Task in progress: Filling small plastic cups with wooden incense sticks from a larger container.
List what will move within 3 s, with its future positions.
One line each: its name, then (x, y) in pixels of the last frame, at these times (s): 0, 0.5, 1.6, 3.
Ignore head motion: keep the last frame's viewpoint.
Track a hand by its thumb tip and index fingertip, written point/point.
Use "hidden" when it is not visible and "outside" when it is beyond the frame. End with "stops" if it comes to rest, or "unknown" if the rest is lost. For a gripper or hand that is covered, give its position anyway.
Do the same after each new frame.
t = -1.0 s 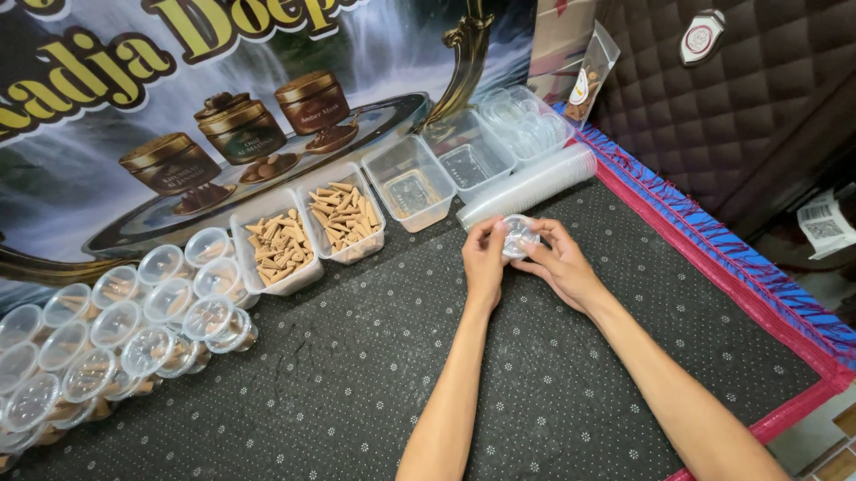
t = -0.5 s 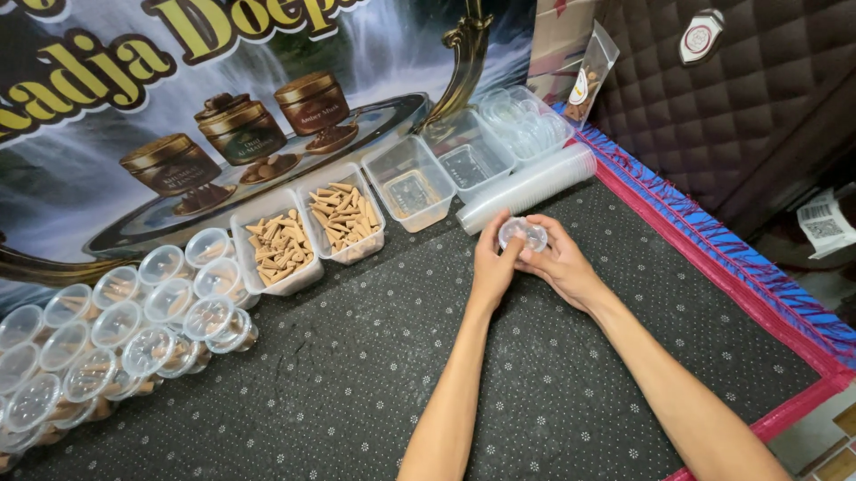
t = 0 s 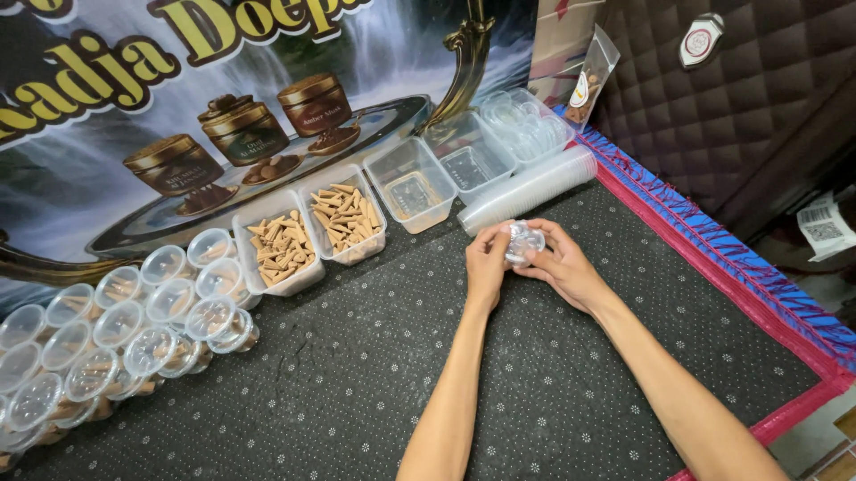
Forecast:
right hand: (523, 254)/(527, 225) (528, 241)/(530, 227) (531, 247)/(533, 223) (540, 244)/(543, 233)

